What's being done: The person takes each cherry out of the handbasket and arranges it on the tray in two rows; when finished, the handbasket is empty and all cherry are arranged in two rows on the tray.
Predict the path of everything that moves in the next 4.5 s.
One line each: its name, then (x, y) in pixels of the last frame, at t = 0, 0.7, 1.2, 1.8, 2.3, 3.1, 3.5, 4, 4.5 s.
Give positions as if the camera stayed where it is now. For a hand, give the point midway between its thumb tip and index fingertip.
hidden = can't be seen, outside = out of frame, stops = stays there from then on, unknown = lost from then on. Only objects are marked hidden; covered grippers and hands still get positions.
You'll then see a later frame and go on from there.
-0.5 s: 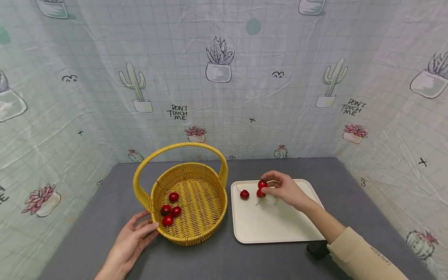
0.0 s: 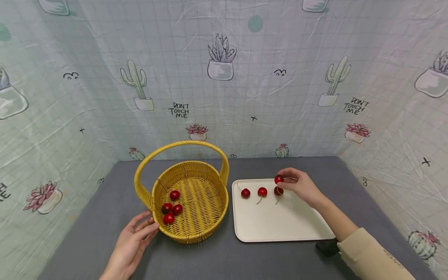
red cherry: (279, 180) (293, 183) (297, 190) stops
right hand: (277, 180) (289, 184) (293, 190) (293, 190) (290, 182) (251, 189) (232, 192) (215, 198) (197, 206)

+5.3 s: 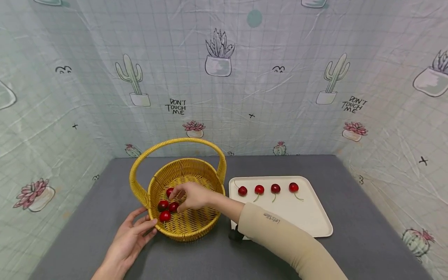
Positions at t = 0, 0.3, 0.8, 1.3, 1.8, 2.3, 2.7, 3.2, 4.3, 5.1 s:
red cherry: (174, 207) (174, 207) (173, 207) (174, 208) (176, 202) (184, 196) (191, 193) (203, 191) (239, 187) (248, 200)
right hand: (172, 207) (171, 209) (169, 211) (168, 212) (170, 203) (179, 199) (186, 197) (198, 194) (236, 190) (245, 202)

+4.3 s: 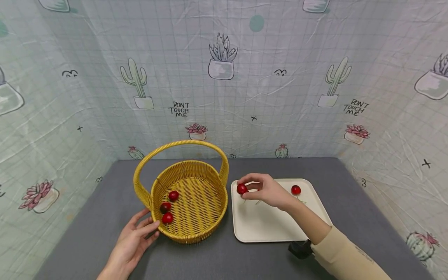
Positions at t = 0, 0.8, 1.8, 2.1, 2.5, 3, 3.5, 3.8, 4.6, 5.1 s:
red cherry: (242, 189) (250, 201) (250, 210) stops
right hand: (238, 191) (247, 204) (245, 214) (245, 213) (246, 212) (247, 211) (239, 201) (225, 200) (190, 201) (180, 197)

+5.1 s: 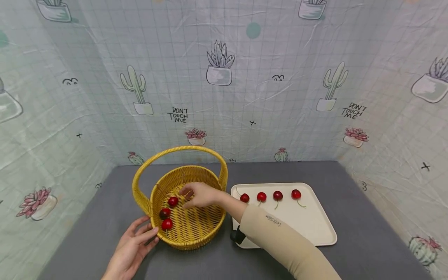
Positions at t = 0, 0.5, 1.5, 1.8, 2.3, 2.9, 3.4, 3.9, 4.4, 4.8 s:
red cherry: (173, 201) (173, 201) (174, 207) (174, 205) (179, 205) (195, 205) (216, 199) (239, 197) (254, 202) (264, 208)
right hand: (179, 202) (171, 205) (170, 209) (169, 207) (175, 207) (190, 208) (213, 202) (236, 200) (252, 204) (261, 209)

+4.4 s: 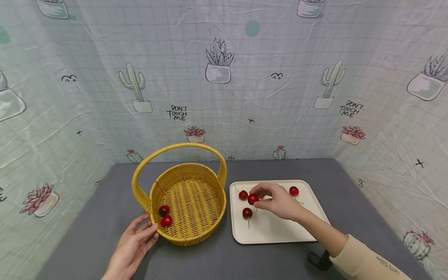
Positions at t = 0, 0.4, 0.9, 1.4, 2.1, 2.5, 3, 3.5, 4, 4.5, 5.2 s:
red cherry: (253, 199) (262, 205) (266, 210) (265, 211) stops
right hand: (251, 201) (259, 206) (264, 212) (264, 214) (258, 204) (239, 199) (211, 204) (189, 212) (170, 221) (163, 223) (165, 227)

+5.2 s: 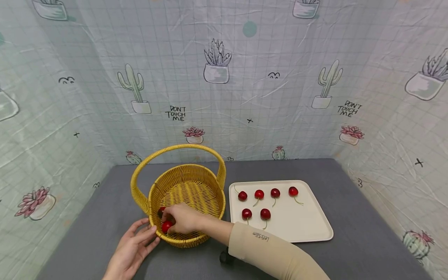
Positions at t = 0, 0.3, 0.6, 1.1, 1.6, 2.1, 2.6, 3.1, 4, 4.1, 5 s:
bright red cherry: (167, 226) (168, 225) (174, 223) (180, 216) (188, 208) (200, 204) (221, 197) (246, 195) (275, 203) (276, 204) (281, 210)
right hand: (164, 228) (165, 227) (171, 225) (178, 218) (184, 211) (197, 206) (219, 199) (244, 197) (272, 203) (274, 205) (280, 213)

